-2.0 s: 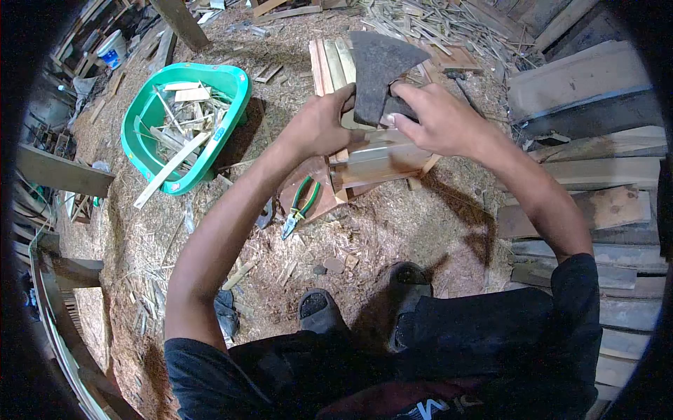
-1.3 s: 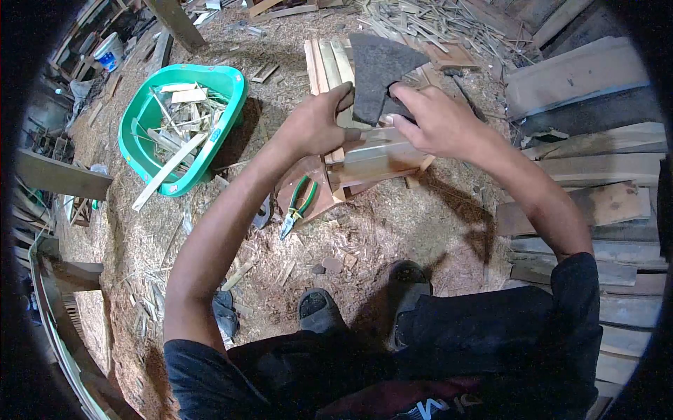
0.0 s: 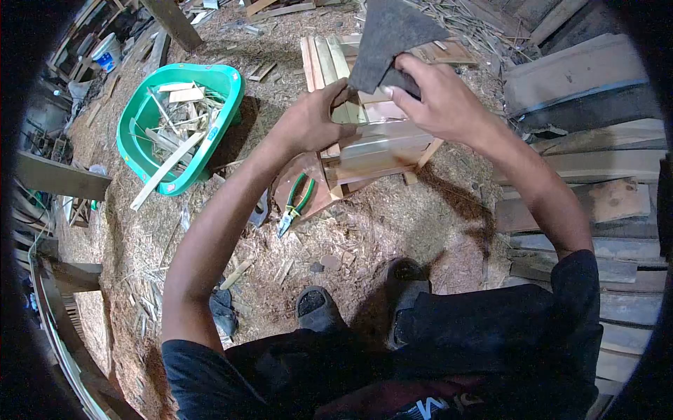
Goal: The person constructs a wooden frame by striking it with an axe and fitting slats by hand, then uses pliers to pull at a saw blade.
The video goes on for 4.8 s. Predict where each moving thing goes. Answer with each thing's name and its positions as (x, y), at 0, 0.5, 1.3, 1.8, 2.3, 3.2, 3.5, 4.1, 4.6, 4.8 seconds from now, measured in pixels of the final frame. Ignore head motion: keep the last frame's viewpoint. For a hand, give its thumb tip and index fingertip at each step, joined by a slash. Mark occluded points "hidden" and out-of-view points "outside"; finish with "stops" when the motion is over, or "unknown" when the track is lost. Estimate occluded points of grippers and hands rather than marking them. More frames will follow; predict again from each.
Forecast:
axe with dark head and handle: (386, 52) (375, 71) (370, 77) (380, 52) (375, 69) (400, 85) (398, 80) (382, 69) (382, 45) (376, 75)
left hand: (355, 130)/(348, 87) (357, 133)/(351, 88) (354, 129)/(347, 89) (359, 132)/(352, 92) (360, 133)/(354, 87) (341, 77)/(320, 78) (353, 75)/(336, 70) (343, 77)/(333, 78) stops
right hand: (391, 90)/(395, 71) (386, 107)/(391, 92) (387, 106)/(390, 89) (389, 90)/(392, 72) (386, 103)/(389, 88) (389, 108)/(390, 102) (387, 107)/(386, 101) (391, 106)/(388, 84) (392, 94)/(395, 81) (390, 112)/(389, 96)

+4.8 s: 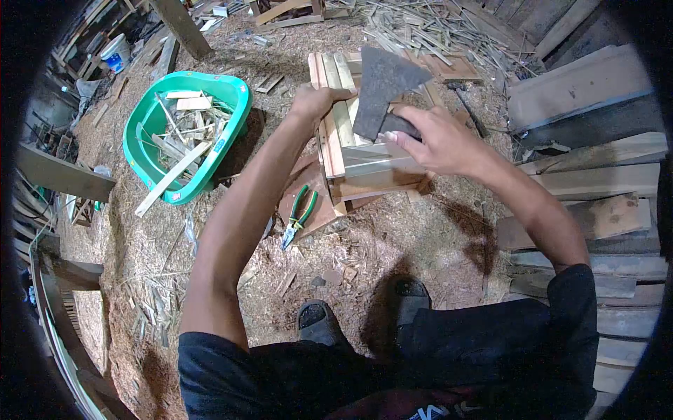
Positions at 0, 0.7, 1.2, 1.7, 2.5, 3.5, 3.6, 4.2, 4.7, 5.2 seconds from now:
axe with dark head and handle: (383, 97) (375, 97) (376, 103) (394, 70) (387, 69) (382, 98) (393, 78) (379, 104) (377, 99) (389, 74)
right hand: (395, 135)/(395, 118) (393, 133)/(385, 121) (387, 125)/(389, 127) (398, 99)/(396, 98) (396, 111)/(393, 91) (397, 129)/(399, 117) (398, 115)/(400, 98) (395, 135)/(397, 125) (396, 129)/(397, 114) (393, 120)/(394, 101)

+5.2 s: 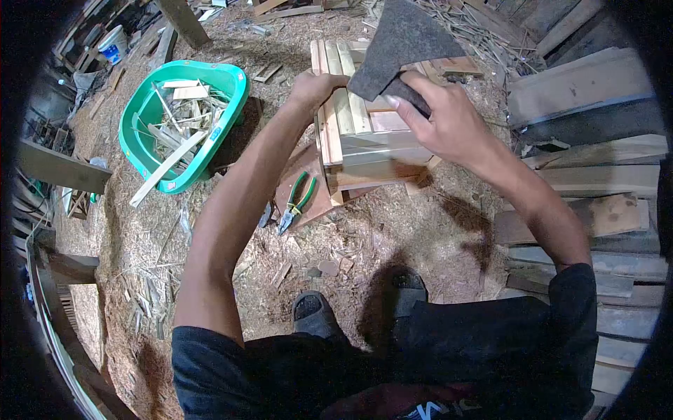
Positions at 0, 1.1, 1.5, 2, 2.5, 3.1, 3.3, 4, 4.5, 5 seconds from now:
axe with dark head and handle: (392, 59) (416, 127) (396, 239) (403, 217) stops
wooden box frame with slats: (373, 122) (372, 117) (385, 121) (407, 141) (447, 146) (441, 153) (435, 148) (381, 108) (371, 87) (358, 86)
left hand: (348, 83)/(340, 84) (349, 80)/(338, 81) (351, 76)/(343, 80) (379, 101)/(366, 94) (410, 143)/(397, 124) (417, 210)/(408, 185) (396, 136)/(395, 133) (330, 97)/(339, 100) (395, 94)/(393, 90) (352, 125)/(350, 131)
right hand: (395, 106)/(396, 88) (397, 164)/(404, 146) (418, 261)/(415, 244) (410, 93)/(412, 82) (425, 107)/(406, 106) (428, 178)/(412, 156) (420, 123)/(416, 110) (434, 90)/(442, 91) (395, 34)/(393, 20) (390, 63)/(393, 60)

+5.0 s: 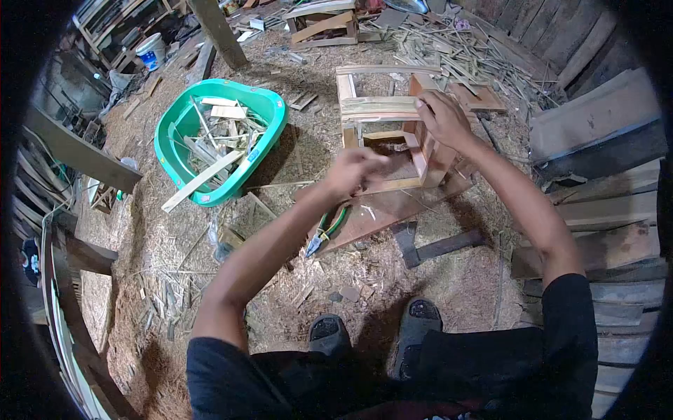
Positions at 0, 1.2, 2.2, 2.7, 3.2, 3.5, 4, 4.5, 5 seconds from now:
wooden box frame with slats: (391, 126) (409, 125) (385, 148) (379, 149) (382, 149) stops
left hand: (384, 162)/(382, 166) (335, 85)/(352, 95) (328, 147)/(334, 154) (326, 154)/(339, 150) (322, 164)/(323, 151) (244, 213)/(248, 210) (217, 264)/(215, 257) stops
right hand: (421, 104)/(423, 101) (439, 122)/(436, 127) (444, 128)/(435, 129) (440, 127)/(429, 131) (450, 125)/(451, 110) (299, 245)/(288, 232) (222, 249)/(219, 246) (230, 248)/(229, 247) (226, 244)/(225, 243)

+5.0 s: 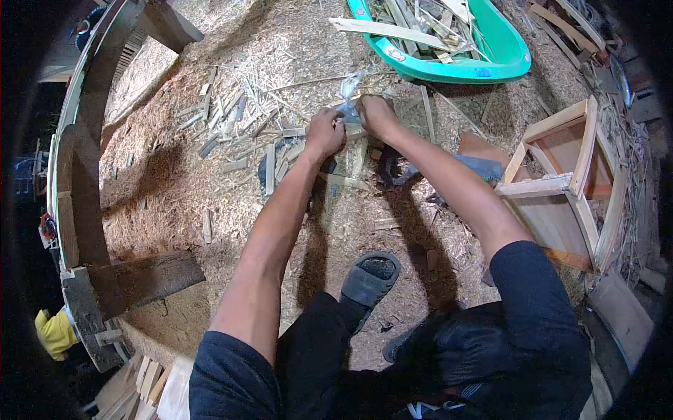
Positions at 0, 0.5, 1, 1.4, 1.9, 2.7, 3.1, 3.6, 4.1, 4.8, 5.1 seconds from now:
axe with dark head and handle: (489, 276) (489, 276) (489, 276) (489, 276) (489, 276) (489, 276) (493, 261) (491, 270) (515, 295) (507, 290) (508, 291)
small metal nail: hidden hidden hidden hidden hidden (529, 255) (541, 270) (554, 287) (607, 251) stops
left hand: (342, 123)/(338, 116) (341, 128)/(340, 121) (342, 126)/(338, 118) (343, 128)/(339, 121) (360, 108)/(357, 94) (524, 252)/(528, 249) (518, 267)/(516, 263) (549, 287)/(555, 284) (608, 252)/(605, 247) stops
right hand: (363, 112)/(362, 110) (355, 114)/(358, 114) (369, 94)/(369, 92) (369, 108)/(369, 110) (378, 106)/(382, 103) (538, 252)/(544, 254) (500, 286)/(509, 276) (495, 304)/(499, 291) (513, 329)/(528, 318) (506, 323)/(518, 310) (508, 324)/(518, 309)

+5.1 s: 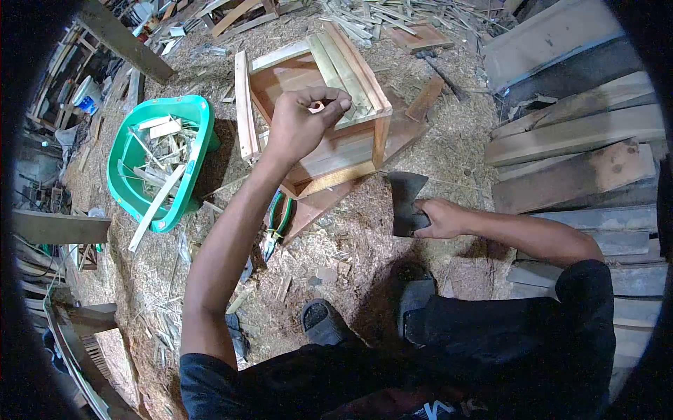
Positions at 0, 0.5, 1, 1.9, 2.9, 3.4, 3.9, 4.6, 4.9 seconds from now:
axe with dark head and handle: (406, 208) (406, 206) (431, 140) (425, 98) (414, 106) (408, 77) (367, 52) (359, 57) (362, 60)
left hand: (347, 104)/(343, 100) (347, 106)/(345, 101) (346, 109)/(345, 101) (342, 107)/(347, 98) (342, 105)/(342, 100) (346, 108)/(340, 81) (343, 110)/(323, 66) stops
right hand: (417, 237)/(415, 214) (416, 236)/(413, 213) (418, 167)/(421, 153) (415, 86)/(408, 98) (401, 113)/(399, 118) (392, 96)/(389, 92) (373, 90)/(382, 64) (378, 95)/(386, 73) (379, 100)/(387, 79)

